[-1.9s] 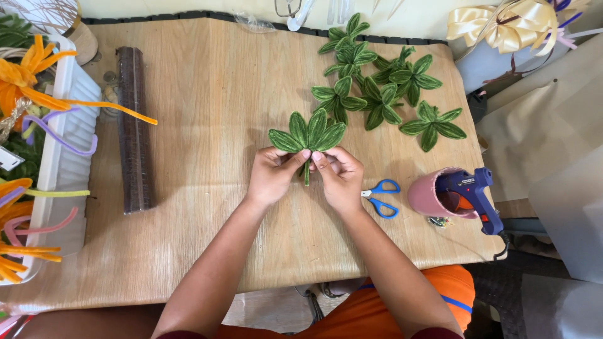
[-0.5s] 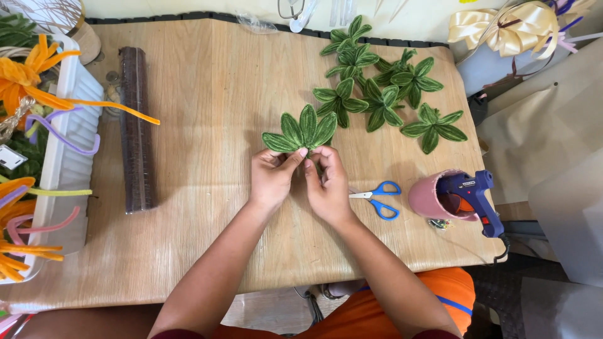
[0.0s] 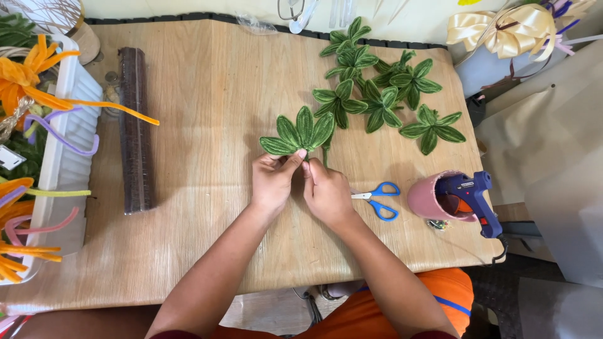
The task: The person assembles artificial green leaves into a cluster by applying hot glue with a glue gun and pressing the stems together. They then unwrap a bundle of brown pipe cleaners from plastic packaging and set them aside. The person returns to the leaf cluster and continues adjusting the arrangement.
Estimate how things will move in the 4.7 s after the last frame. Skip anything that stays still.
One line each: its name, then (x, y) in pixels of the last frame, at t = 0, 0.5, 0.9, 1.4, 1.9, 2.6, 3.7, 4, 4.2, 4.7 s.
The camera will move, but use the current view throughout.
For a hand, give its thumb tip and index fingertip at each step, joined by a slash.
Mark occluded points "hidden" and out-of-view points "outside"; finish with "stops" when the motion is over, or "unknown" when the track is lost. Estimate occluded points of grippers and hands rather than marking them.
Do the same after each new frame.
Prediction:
green pipe cleaner leaf cluster: (301, 137) (317, 142) (352, 139) (335, 150) (335, 158) stops
left hand: (306, 150)/(304, 147) (320, 157)/(316, 151) (326, 167)/(323, 154) (329, 166)/(328, 164) (326, 168)/(327, 164) (328, 168)/(328, 164) (330, 166)/(331, 163) (330, 169)/(329, 168) stops
right hand: (305, 167)/(311, 176) (323, 164)/(321, 175) (354, 162)/(352, 169) (343, 169)/(343, 161) (337, 172)/(341, 168) (335, 175)/(340, 164) (336, 170)/(337, 171) stops

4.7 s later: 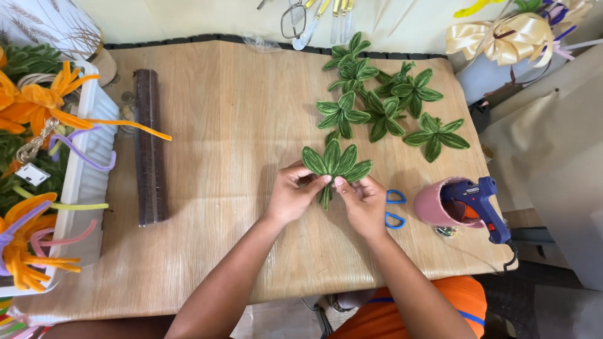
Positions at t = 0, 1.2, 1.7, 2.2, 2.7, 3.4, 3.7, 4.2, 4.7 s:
green pipe cleaner leaf cluster: (334, 166) (318, 164) (290, 172) stops
left hand: (332, 177)/(330, 176) (322, 180)/(316, 170) (290, 185)/(288, 178) (289, 186)/(287, 176) (289, 186)/(286, 176) (287, 186)/(286, 180) (290, 186)/(289, 180) stops
right hand: (339, 179)/(340, 178) (327, 180)/(326, 171) (299, 184)/(300, 183) (297, 183)/(298, 186) (297, 183)/(298, 187) (297, 184)/(300, 190) (297, 184)/(300, 189) (296, 186)/(297, 183) (299, 185)/(300, 189)

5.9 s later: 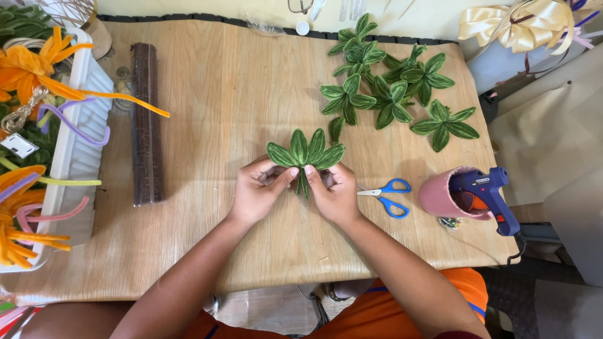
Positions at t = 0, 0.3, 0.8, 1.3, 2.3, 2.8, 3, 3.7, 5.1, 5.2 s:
green pipe cleaner leaf cluster: (304, 155) (305, 155) (307, 153) (368, 130) (370, 144) (366, 141) (365, 141) (370, 142) stops
left hand: (296, 171)/(297, 164) (295, 170)/(297, 164) (293, 169)/(296, 163) (291, 167)/(290, 151) (292, 167)/(289, 152) (291, 167)/(290, 152) (291, 167)/(289, 152) (291, 166)/(291, 156) (184, 174)/(168, 154) (169, 189)/(148, 160)
right hand: (313, 166)/(312, 175) (312, 165)/(311, 173) (312, 164)/(312, 173) (368, 140)/(372, 150) (375, 156)/(390, 150) (355, 168)/(383, 142) (354, 167)/(380, 141) (356, 170)/(365, 184) (291, 247)/(282, 227) (288, 248)/(282, 227)

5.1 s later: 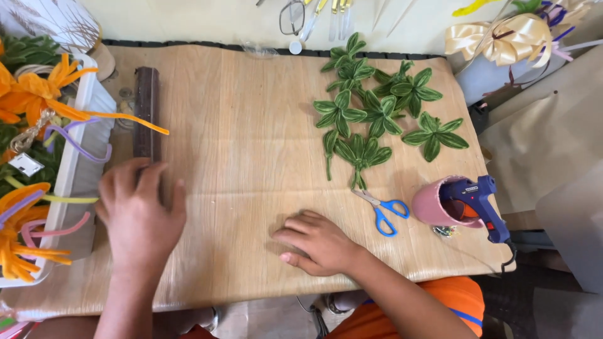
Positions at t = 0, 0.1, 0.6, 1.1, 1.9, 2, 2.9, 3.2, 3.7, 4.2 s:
plastic-wrapped bundle of brown pipe cleaners: (147, 138) (147, 138) (153, 141) (283, 176) (256, 167) (258, 165) (258, 172) (260, 169) (253, 181) (252, 189)
left hand: (179, 188)/(164, 169) (164, 203)/(145, 176) (176, 193)/(154, 174) (263, 233)/(253, 217) (178, 168)/(166, 162) (180, 167)/(169, 162) (198, 171)/(176, 153) (191, 170)/(169, 153) (185, 171)/(163, 163) (192, 171)/(168, 159)
right hand: (282, 257)/(275, 238) (280, 258)/(275, 238) (284, 246)/(280, 239) (300, 209)/(283, 192) (346, 177)/(331, 156) (347, 176)/(335, 159) (338, 194)/(322, 173) (344, 186)/(329, 164) (320, 225)/(319, 191) (319, 243)/(316, 209)

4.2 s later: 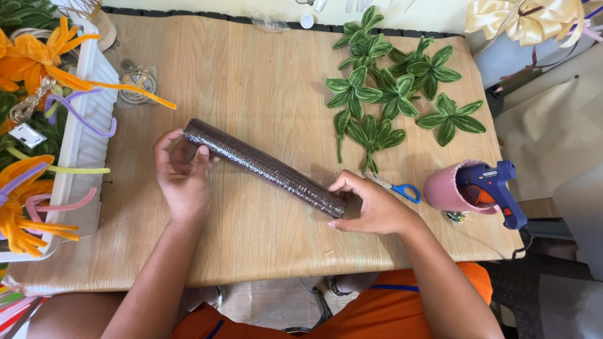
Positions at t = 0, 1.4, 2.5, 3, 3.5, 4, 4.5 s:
plastic-wrapped bundle of brown pipe cleaners: (265, 168) (272, 172) (270, 171) (269, 173) (258, 190) (264, 193) (287, 229)
left hand: (202, 148)/(177, 135) (204, 139)/(187, 138) (206, 141)/(185, 131) (197, 137)/(190, 132) (189, 143)/(189, 144) (201, 146)/(203, 144) (249, 156)/(251, 156)
right hand: (333, 225)/(329, 190) (333, 237)/(331, 200) (331, 233)/(330, 196) (326, 238)/(325, 199) (302, 267)/(312, 229) (306, 266)/(318, 229) (312, 223)/(304, 203)

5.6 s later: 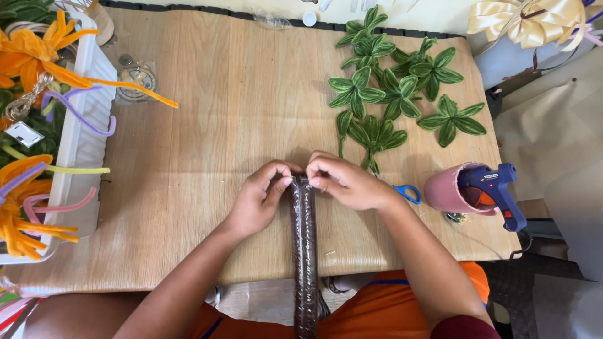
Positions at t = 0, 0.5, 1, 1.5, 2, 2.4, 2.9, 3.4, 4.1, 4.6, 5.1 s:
plastic-wrapped bundle of brown pipe cleaners: (304, 256) (280, 246) (284, 251) (289, 239) (289, 238) (283, 206) (289, 206) (290, 207) (285, 200) (286, 202) (272, 197)
left hand: (289, 178)/(291, 182) (278, 169)/(281, 173) (287, 180)/(288, 178) (276, 171)/(277, 168) (291, 180)/(298, 180) (259, 154)/(262, 153) (265, 155)/(268, 154) (280, 173)/(290, 175) (273, 163)/(280, 165) (276, 171)/(280, 176) (267, 169)/(266, 171)
right hand: (311, 179)/(316, 184) (306, 187)/(302, 169) (308, 184)/(309, 183) (306, 190)/(301, 180) (304, 181)/(300, 179) (334, 149)/(332, 147) (299, 191)/(296, 173) (294, 185)/(291, 179) (300, 183)/(302, 186) (292, 186)/(286, 183) (290, 206)/(285, 192)

